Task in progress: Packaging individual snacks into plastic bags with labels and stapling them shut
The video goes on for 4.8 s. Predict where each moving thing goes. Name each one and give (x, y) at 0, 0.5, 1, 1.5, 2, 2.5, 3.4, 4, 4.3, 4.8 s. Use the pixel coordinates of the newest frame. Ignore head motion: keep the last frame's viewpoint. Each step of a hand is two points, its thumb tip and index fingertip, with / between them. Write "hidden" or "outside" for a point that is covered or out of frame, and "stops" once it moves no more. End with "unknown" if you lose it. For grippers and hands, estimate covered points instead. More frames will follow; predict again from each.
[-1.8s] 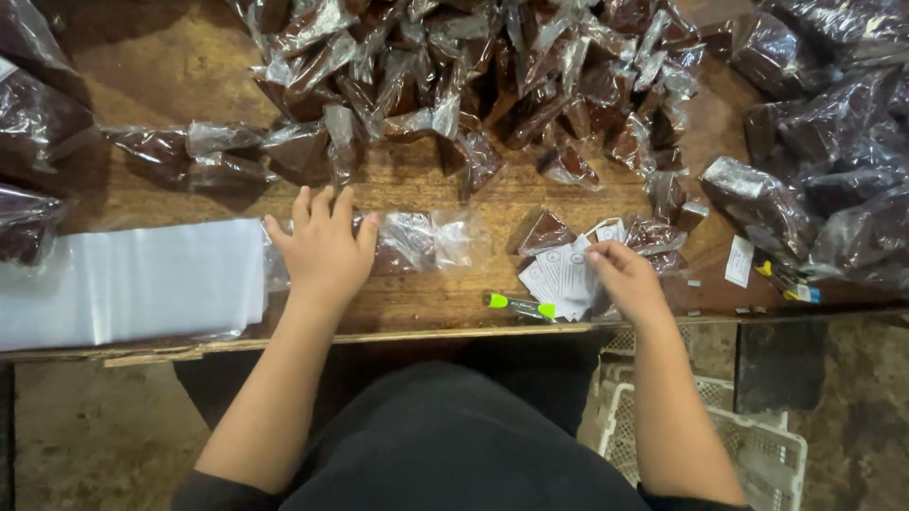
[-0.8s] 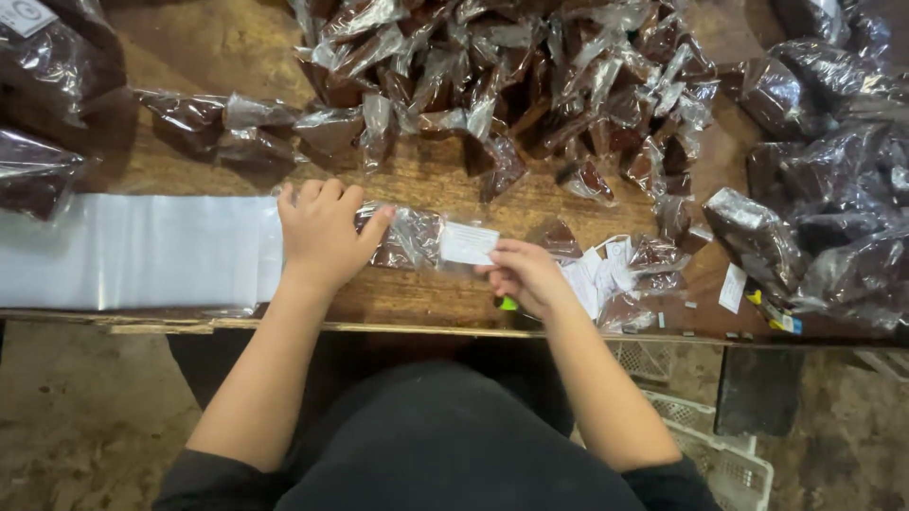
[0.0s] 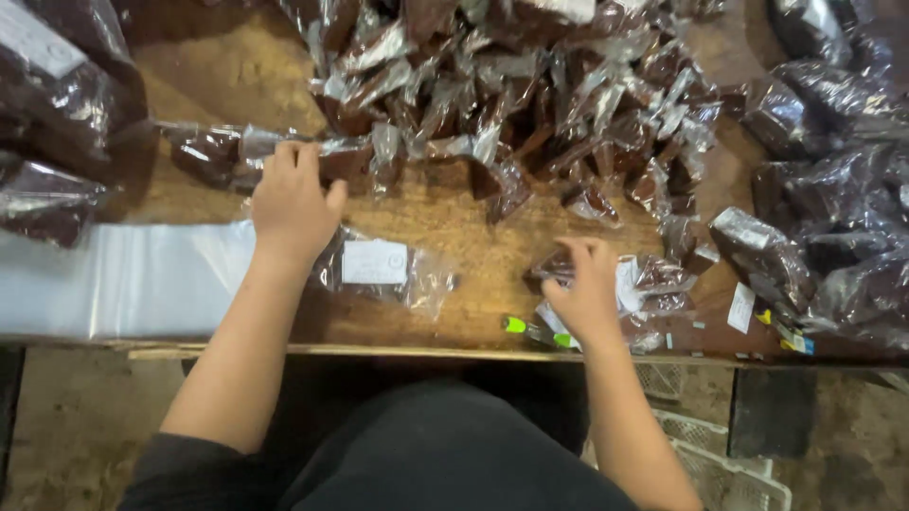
clear plastic bag: (362, 265) (362, 265) (362, 265) (356, 253) (350, 251) (345, 253) (345, 254) (372, 258) (404, 270) (409, 324)
white paper label: (375, 263) (375, 263) (375, 263) (375, 263) (375, 263) (375, 263) (375, 263) (399, 266) (390, 265) hidden
wrapped brown snack: (554, 265) (558, 234) (498, 291) (501, 256) (515, 229) (495, 318) (482, 307) (478, 282) hidden hidden
wrapped brown snack: (338, 159) (390, 204) (470, 273) (524, 226) (543, 195) (479, 296) hidden hidden hidden hidden
left hand: (338, 188)/(318, 160) (370, 175)/(410, 194) (464, 254)/(461, 276) (463, 283)/(460, 278) (459, 301)/(457, 283) (465, 268)/(466, 245) (443, 291)/(448, 273) (452, 308)/(467, 266) (504, 330)/(523, 275) (533, 375)/(520, 376)
right hand: (541, 279)/(548, 242) (578, 228)/(573, 211) (489, 311)/(500, 282) (500, 278)/(518, 251) (514, 237)/(536, 214) (501, 304)/(489, 296) (484, 322)/(466, 285) (455, 289)/(466, 271) (466, 324)/(461, 281) (481, 358)/(472, 351)

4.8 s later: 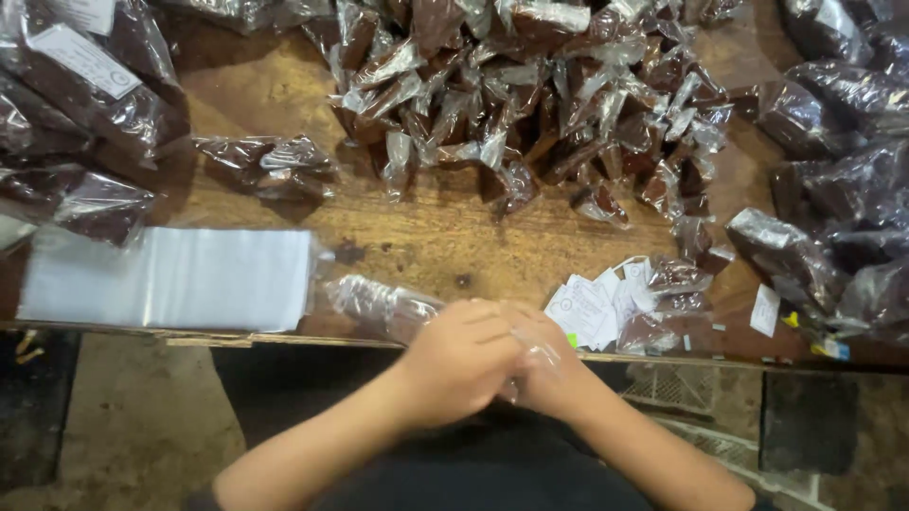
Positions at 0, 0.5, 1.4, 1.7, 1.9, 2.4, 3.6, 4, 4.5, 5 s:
clear plastic bag: (412, 315) (461, 309) (498, 328) (504, 344) (489, 336) (449, 333) (468, 309) (465, 310) (455, 317) (444, 314)
green stapler: (565, 341) (565, 341) (565, 341) (565, 341) (565, 341) (565, 341) (542, 288) (539, 304) (536, 292) (510, 311)
left hand: (527, 361)/(516, 363) (472, 314)/(472, 309) (456, 317)/(460, 275) (495, 350)/(504, 333) (493, 328)/(490, 325) (435, 293)/(455, 295) (493, 310)/(489, 249) (493, 309)/(483, 249) (478, 328)/(468, 262) (453, 324)/(438, 259)
right hand: (483, 352)/(475, 344) (566, 339)/(611, 327) (560, 316)/(569, 325) (541, 314)/(559, 322) (526, 329)/(555, 233) (519, 307)/(518, 302) (528, 248)/(529, 280) (563, 282)/(527, 294) (515, 262)/(516, 290) (482, 307)/(482, 266)

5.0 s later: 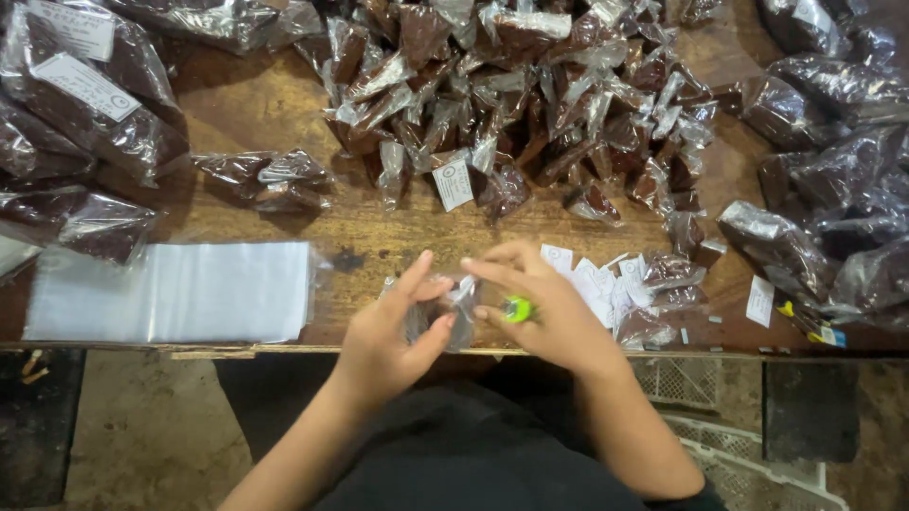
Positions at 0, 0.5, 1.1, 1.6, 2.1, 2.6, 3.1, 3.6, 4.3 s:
clear plastic bag: (440, 312) (838, 200) hidden hidden hidden hidden hidden hidden hidden
clear plastic bag: hidden (183, 293) (238, 285) (275, 256) (292, 254) (291, 256) (347, 255) (349, 265) (348, 267)
white paper label: (453, 185) (453, 185) (453, 185) (427, 225) (417, 229) stops
wrapped brown snack: (450, 158) (450, 158) (450, 158) (462, 243) (461, 244) (465, 268) hidden hidden hidden
wrapped brown snack: (503, 190) (503, 190) (503, 190) (503, 190) (512, 206) (480, 251) hidden hidden hidden
wrapped brown snack: hidden hidden hidden hidden hidden (543, 170) (543, 170) (543, 171) (516, 199)
left hand: (450, 322)/(432, 258) (299, 301)/(284, 296) (371, 310)/(374, 296) (387, 308)/(392, 300) (400, 306)/(412, 293) (395, 302)/(405, 267) (435, 304)/(450, 267) (423, 301)/(432, 270) (424, 301)/(434, 267)
right hand: (477, 303)/(476, 264) (900, 250)/outside (489, 264)/(497, 245) (480, 246)/(478, 228) (511, 246)/(524, 228) (474, 289)/(475, 258) (436, 287)/(431, 267) (562, 199)/(543, 181) (514, 226)/(536, 184)

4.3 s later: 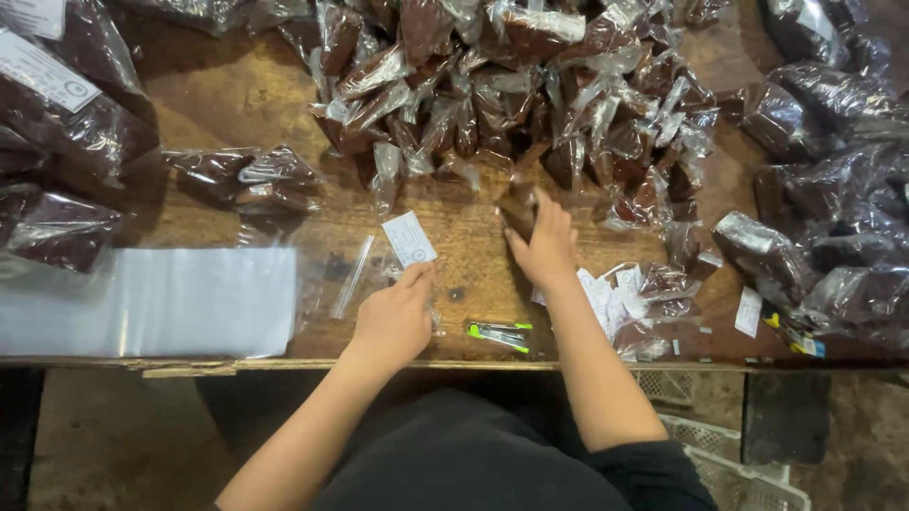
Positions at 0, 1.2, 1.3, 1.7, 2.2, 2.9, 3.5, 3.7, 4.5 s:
clear plastic bag: (341, 277) (349, 257) (342, 259) (342, 259) (357, 268) (368, 270) (366, 284) (366, 284) (353, 278)
wrapped brown snack: (636, 204) (632, 214) (598, 222) (585, 218) (519, 254) hidden hidden hidden hidden
wrapped brown snack: (454, 170) (454, 170) (453, 177) (478, 181) (489, 251) hidden hidden hidden hidden
wrapped brown snack: (277, 168) (277, 168) (277, 168) (277, 168) (277, 168) (277, 168) (272, 171) (269, 172) (501, 311)
wrapped brown snack: (668, 281) (668, 281) (668, 281) (668, 281) (668, 281) (668, 281) (661, 284) (665, 275) (513, 305)
left hand: (420, 313)/(431, 277) (439, 274)/(438, 248) (442, 252)/(456, 197) (467, 190)/(478, 183) (454, 289)/(453, 282) (441, 332)/(452, 284) (269, 212)/(262, 183) (280, 195)/(263, 180) (458, 313)/(462, 287)
right hand: (514, 234)/(538, 191) (613, 212)/(639, 203) (578, 231)/(586, 212) (547, 246)/(559, 227) (502, 272)/(507, 244) (450, 296)/(451, 294) (646, 287)/(667, 272) (641, 278)/(664, 269) (526, 325)/(499, 279)

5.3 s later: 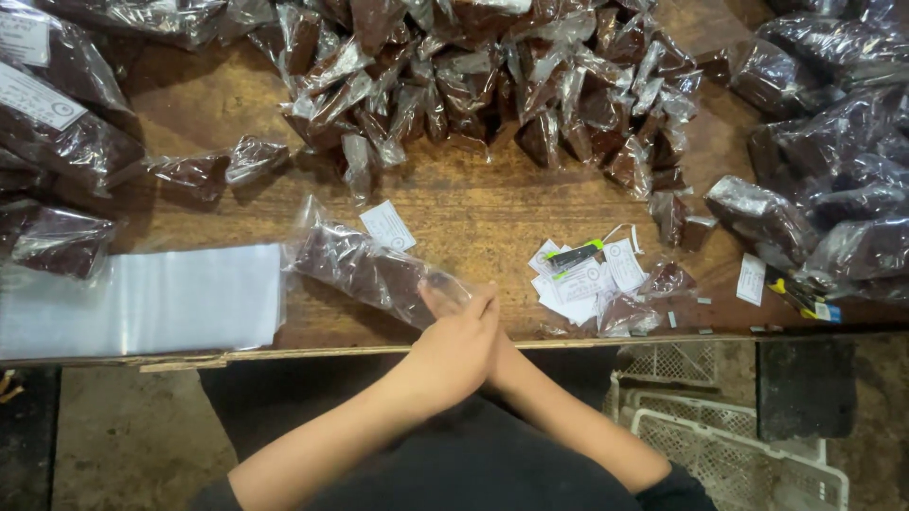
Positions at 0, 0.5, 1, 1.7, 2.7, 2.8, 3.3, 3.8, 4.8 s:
white paper label: hidden hidden (564, 303) (511, 302) (523, 292) (524, 293) (499, 280) (461, 287) (371, 269)
left hand: (484, 333)/(496, 294) (428, 260)/(382, 216) (425, 251)/(377, 215) (384, 242)/(357, 221) (329, 237)/(288, 200) (361, 232)/(315, 185) (404, 245)/(369, 209) (401, 246)/(370, 211) (364, 213)/(327, 186)
right hand: (438, 328)/(429, 304) (467, 329)/(453, 298) (632, 267)/(630, 256) (540, 303)/(535, 293) (548, 295)/(544, 286) (549, 296)/(544, 286) (522, 276)/(520, 271) (489, 289)/(485, 281) (618, 329)/(618, 297)

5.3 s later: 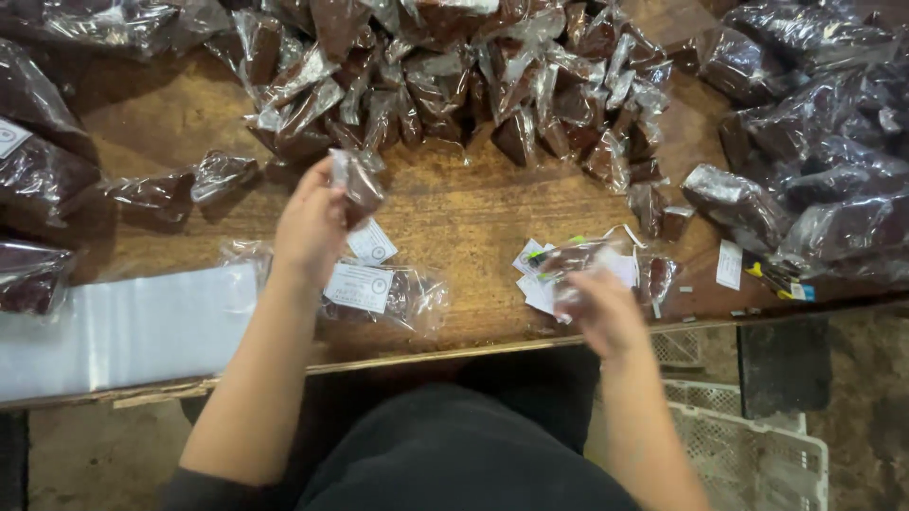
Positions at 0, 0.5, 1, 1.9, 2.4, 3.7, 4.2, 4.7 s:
clear plastic bag: (348, 291) (348, 291) (326, 278) (345, 281) (349, 310) (431, 356) (406, 365) (391, 354)
wrapped brown snack: (357, 185) (436, 248) (458, 261) (453, 287) hidden hidden hidden hidden
wrapped brown snack: (575, 273) (499, 269) (475, 274) hidden hidden hidden hidden hidden
left hand: (344, 194)/(345, 165) (418, 249)/(425, 213) (419, 272)/(420, 260) (433, 312)/(431, 259) (473, 358)/(481, 310) (436, 348)/(453, 294) (436, 335)/(434, 330) (383, 332)/(406, 309)
right hand: (581, 254)/(574, 254) (501, 278)/(512, 256) (478, 280)/(482, 248) (442, 318)/(446, 273) (461, 337)/(458, 326) (488, 326)/(523, 318) (449, 309)/(454, 298) (555, 240)/(563, 242)

